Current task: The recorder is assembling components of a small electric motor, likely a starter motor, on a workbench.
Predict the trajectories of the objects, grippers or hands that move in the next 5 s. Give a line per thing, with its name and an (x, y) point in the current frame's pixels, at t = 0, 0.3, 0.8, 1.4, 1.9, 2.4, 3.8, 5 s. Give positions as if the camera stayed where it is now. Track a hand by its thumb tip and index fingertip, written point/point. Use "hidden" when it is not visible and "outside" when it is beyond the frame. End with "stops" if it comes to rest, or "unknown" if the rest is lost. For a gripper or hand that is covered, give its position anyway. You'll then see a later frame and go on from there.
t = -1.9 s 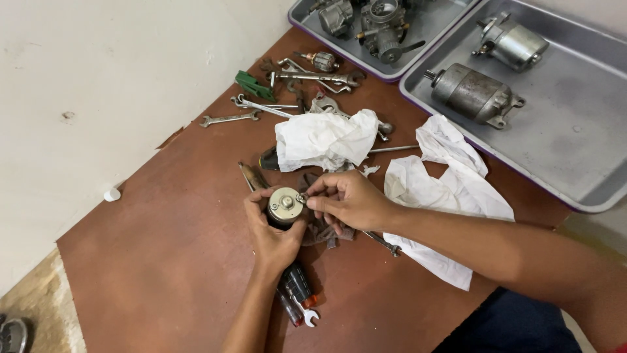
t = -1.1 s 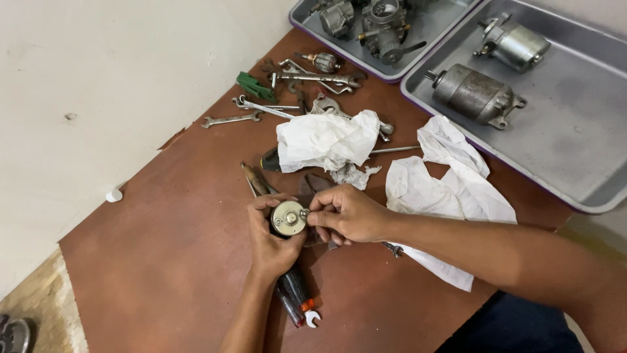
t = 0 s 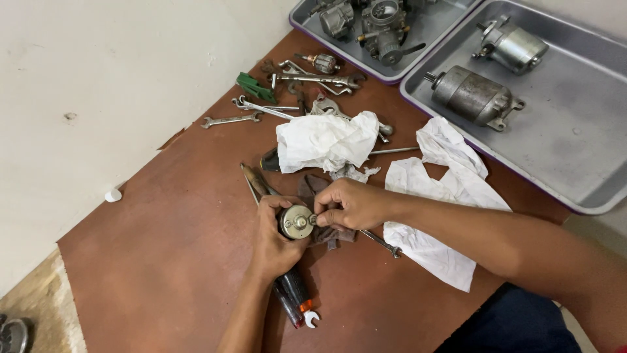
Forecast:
small steel combination wrench: (318, 218) (315, 214) (318, 215) (326, 222) (319, 215) (334, 230) (323, 220) (315, 217)
left hand: (305, 230)/(286, 211) (303, 225)/(277, 206) (303, 229)/(282, 208) (312, 237)/(301, 210) (303, 228)/(280, 207) (304, 228)/(279, 207) (306, 229)/(287, 211) (304, 227)/(277, 207)
right hand: (317, 220)/(325, 231) (312, 214)/(315, 223) (319, 216)/(320, 227) (327, 226)/(335, 229) (320, 218)/(317, 225) (315, 218)/(312, 225) (322, 223)/(330, 222) (310, 214)/(317, 229)

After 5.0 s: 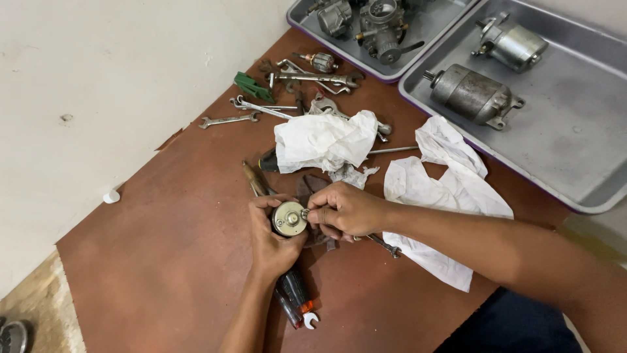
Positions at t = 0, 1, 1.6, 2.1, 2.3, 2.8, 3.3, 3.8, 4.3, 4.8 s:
small silver starter motor: (288, 220) (285, 219) (289, 219) (287, 220) (285, 220) (286, 219) (287, 218) (291, 217) (289, 208) (291, 199)
small steel combination wrench: (315, 217) (323, 221) (318, 219) (314, 213) (326, 225) (321, 238) (312, 214) (317, 206) (326, 226) (323, 208)
left hand: (304, 227)/(277, 207) (300, 224)/(273, 206) (303, 226)/(276, 205) (301, 228)/(275, 206) (302, 225)/(273, 205) (304, 219)/(272, 207) (304, 224)/(276, 205) (303, 223)/(279, 205) (311, 218)/(276, 197) (303, 213)/(278, 179)
right hand: (310, 214)/(317, 229) (315, 215)/(314, 227) (311, 215)/(318, 229) (312, 213)/(319, 225) (314, 216)/(317, 229) (307, 214)/(309, 230) (309, 212)/(318, 226) (323, 208)/(319, 215) (316, 220)/(311, 229) (319, 204)/(311, 208)

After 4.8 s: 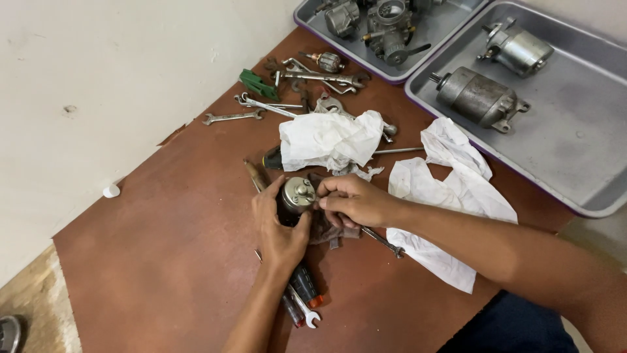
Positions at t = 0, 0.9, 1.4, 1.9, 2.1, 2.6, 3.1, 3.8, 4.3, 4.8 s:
small silver starter motor: (296, 197) (298, 190) (301, 189) (306, 185) stops
small steel combination wrench: (327, 207) (325, 189) (330, 178) (336, 168) (332, 170) (333, 172) (332, 169) (331, 166) (332, 167) hidden
left hand: (307, 212)/(284, 176) (312, 211)/(282, 172) (311, 211)/(282, 171) (317, 213)/(289, 172) (317, 214)/(292, 174) (315, 213)/(299, 183) (315, 213)/(298, 187) (317, 207)/(292, 183) stops
right hand: (324, 202)/(315, 206) (323, 194)/(321, 201) (331, 183)/(330, 192) (339, 174)/(340, 182) (336, 176)/(340, 184) (340, 178)/(347, 184) (338, 179)/(334, 176) (340, 171)/(335, 167) (344, 164)/(348, 168) (341, 159)/(346, 169)

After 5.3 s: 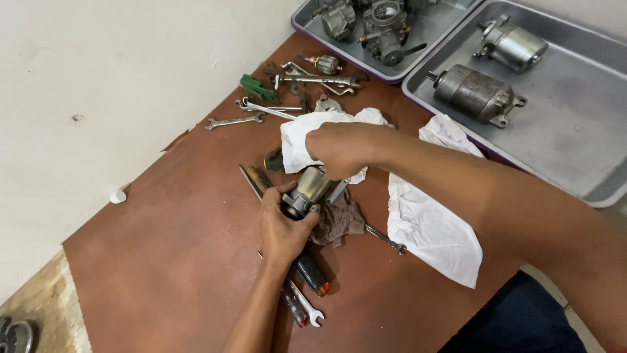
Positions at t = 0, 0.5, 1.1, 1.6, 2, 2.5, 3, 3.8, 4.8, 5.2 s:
small silver starter motor: (307, 191) (306, 195) (304, 194) (304, 192) (308, 196) (308, 192) (310, 195) (309, 194) (316, 177) (316, 174)
small steel combination wrench: hidden hidden (322, 175) (327, 173) (329, 169) (339, 174) (342, 177) (341, 177) (345, 159) (347, 157)
left hand: (318, 212)/(295, 187) (318, 215)/(295, 188) (314, 210)/(291, 188) (312, 210)/(289, 191) (315, 217)/(291, 191) (305, 219)/(289, 187) (315, 224)/(292, 191) (311, 218)/(297, 192) (241, 197)/(267, 170) (295, 203)/(287, 183)
right hand: (335, 169)/(339, 165) (334, 168)/(342, 174) (332, 181)/(321, 181) (333, 177)/(320, 166) (338, 172)/(325, 165) (321, 209)/(316, 172) (321, 209)/(314, 171) (318, 205)/(316, 171) (328, 174)/(326, 163) (328, 168)/(328, 160)

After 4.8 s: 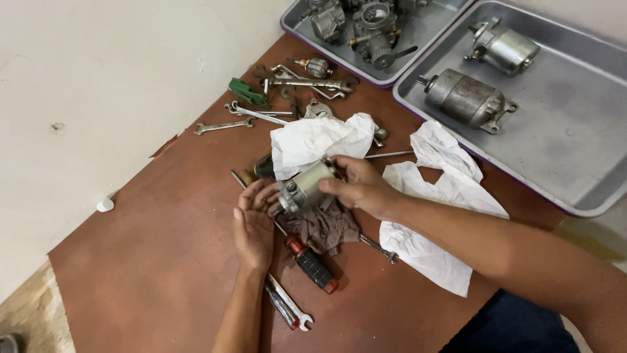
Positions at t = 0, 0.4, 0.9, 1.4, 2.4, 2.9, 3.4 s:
small silver starter motor: (307, 187) (307, 184) (305, 189) (304, 186) (285, 66) (287, 66) (277, 77)
small steel combination wrench: (336, 168) (338, 166) (335, 173) hidden hidden hidden (298, 133)
left hand: (231, 209)/(259, 179) (287, 212)/(279, 192) (277, 201)/(279, 198) (262, 196)/(273, 189) (287, 212)/(289, 207) stops
right hand: (320, 183)/(318, 172) (320, 178)/(320, 169) (314, 196)/(314, 179) (314, 196)/(318, 183) (292, 78)/(297, 51) (295, 82)/(304, 55) (296, 137)/(288, 128)

